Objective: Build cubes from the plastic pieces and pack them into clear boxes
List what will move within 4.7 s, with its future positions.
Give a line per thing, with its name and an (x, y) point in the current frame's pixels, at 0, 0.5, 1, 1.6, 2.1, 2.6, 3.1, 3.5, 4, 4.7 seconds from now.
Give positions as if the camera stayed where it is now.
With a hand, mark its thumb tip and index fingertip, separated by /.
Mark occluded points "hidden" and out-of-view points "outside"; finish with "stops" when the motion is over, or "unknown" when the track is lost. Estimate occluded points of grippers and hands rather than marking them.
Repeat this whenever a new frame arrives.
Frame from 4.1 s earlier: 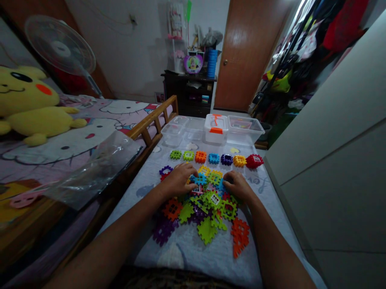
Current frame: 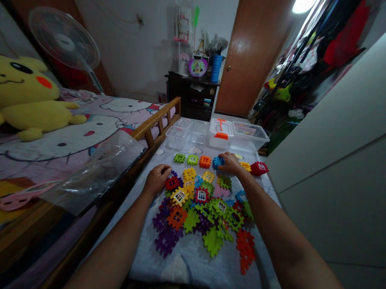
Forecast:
green lattice piece: (224, 182) (224, 182) (224, 182) (232, 183) hidden hidden hidden hidden hidden hidden
right hand: (219, 167)/(218, 158) (220, 167)/(220, 154) (225, 187)/(223, 176) (230, 189)/(232, 178) (218, 181)/(215, 177) (214, 180)/(213, 177) (209, 180)/(212, 178) (218, 175)/(216, 175) (220, 185)/(216, 179) (229, 186)/(225, 188)

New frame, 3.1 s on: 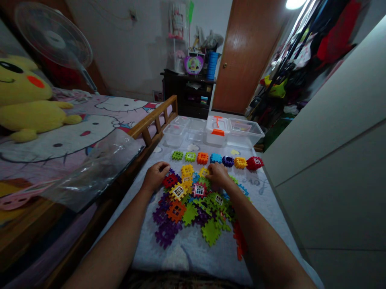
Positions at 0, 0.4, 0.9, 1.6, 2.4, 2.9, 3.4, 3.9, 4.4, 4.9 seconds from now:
yellow window piece: (205, 172) (212, 168) (212, 175) (212, 176) (212, 176) (210, 175) (210, 175) (211, 175) (211, 175) (215, 174)
right hand: (207, 176)/(209, 173) (216, 170)/(214, 170) (218, 180)/(214, 174) (226, 181)/(222, 182) (219, 184)/(223, 178) (212, 181)/(214, 174) (211, 181)/(213, 176) (213, 182)/(215, 176) (213, 183)/(215, 175) (216, 181)/(217, 171)

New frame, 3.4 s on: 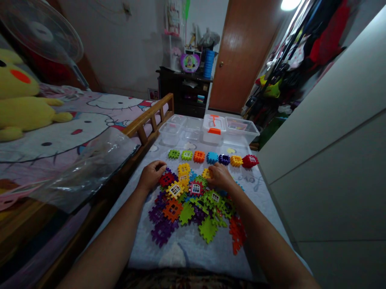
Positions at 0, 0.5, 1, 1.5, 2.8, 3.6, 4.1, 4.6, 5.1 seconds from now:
yellow window piece: (207, 173) (208, 173) (208, 173) (211, 173) (237, 158) stops
solid green square piece: hidden hidden hidden hidden (240, 200) (240, 200) (240, 200) (238, 189) (220, 176)
green lattice piece: hidden hidden hidden hidden (226, 179) (224, 177) (218, 178) stops
right hand: (207, 179)/(209, 174) (210, 180)/(212, 174) (210, 181)/(212, 174) (212, 179)/(213, 169) (239, 164)/(236, 154) (226, 182)/(225, 172) (240, 195)/(237, 183) (236, 196)/(234, 184) (219, 183)/(220, 175)

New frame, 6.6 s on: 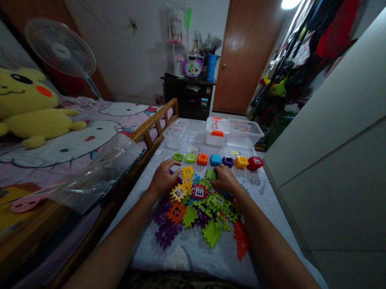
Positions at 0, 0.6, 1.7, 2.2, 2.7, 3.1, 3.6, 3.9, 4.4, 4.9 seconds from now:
solid green square piece: (212, 174) (215, 175) (183, 157) (179, 156) stops
green lattice piece: (209, 176) (214, 178) (183, 158) (179, 157) (180, 158) hidden hidden hidden hidden hidden
green piece with white window: (218, 201) (218, 201) (218, 201) (218, 201) (218, 201) (218, 201) (218, 201) (218, 201) (218, 201) (217, 192)
left hand: (180, 169)/(181, 167) (214, 181)/(217, 172) (183, 164)/(187, 156) (177, 160)/(181, 155) (176, 162)/(182, 156) (176, 162)/(182, 152) (185, 183)/(190, 175) (199, 198)/(206, 190) (212, 228)/(218, 204) (218, 229)/(225, 211)
right hand: (213, 181)/(214, 173) (239, 181)/(238, 176) (242, 179)/(240, 178) stops

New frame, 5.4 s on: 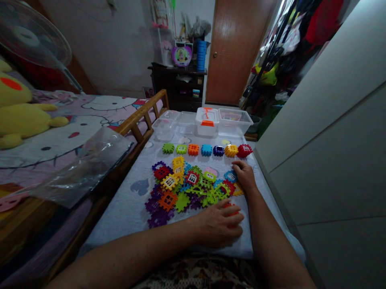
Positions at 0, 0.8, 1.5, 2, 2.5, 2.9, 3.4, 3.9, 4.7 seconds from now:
green piece with white window: (209, 176) (209, 176) (216, 167) stops
green open frame piece: (223, 190) (223, 190) (223, 190) (223, 190) (223, 190) (220, 187) (220, 175) (218, 167) (217, 166)
left hand: (234, 240)/(238, 229) (198, 195)/(207, 189) (160, 164)/(161, 163) stops
right hand: (233, 166)/(231, 164) (219, 177)/(215, 170) (220, 166)/(220, 174) (216, 172)/(219, 164) (218, 173)/(217, 163) (224, 193)/(215, 179) (223, 171)/(220, 169) (220, 164)/(219, 163) (216, 173)/(214, 162)

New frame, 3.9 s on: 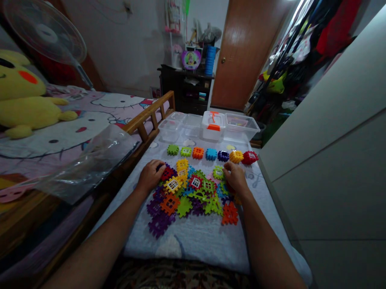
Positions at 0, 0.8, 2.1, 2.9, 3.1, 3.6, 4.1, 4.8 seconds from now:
green piece with white window: (218, 173) (218, 173) (216, 172) (188, 150) stops
right hand: (225, 170)/(223, 169) (220, 179)/(218, 167) (217, 179)/(219, 171) (188, 155)/(191, 146) (185, 154)/(188, 146) (185, 155)/(188, 147) (215, 170)/(213, 163) (195, 173)/(191, 168)

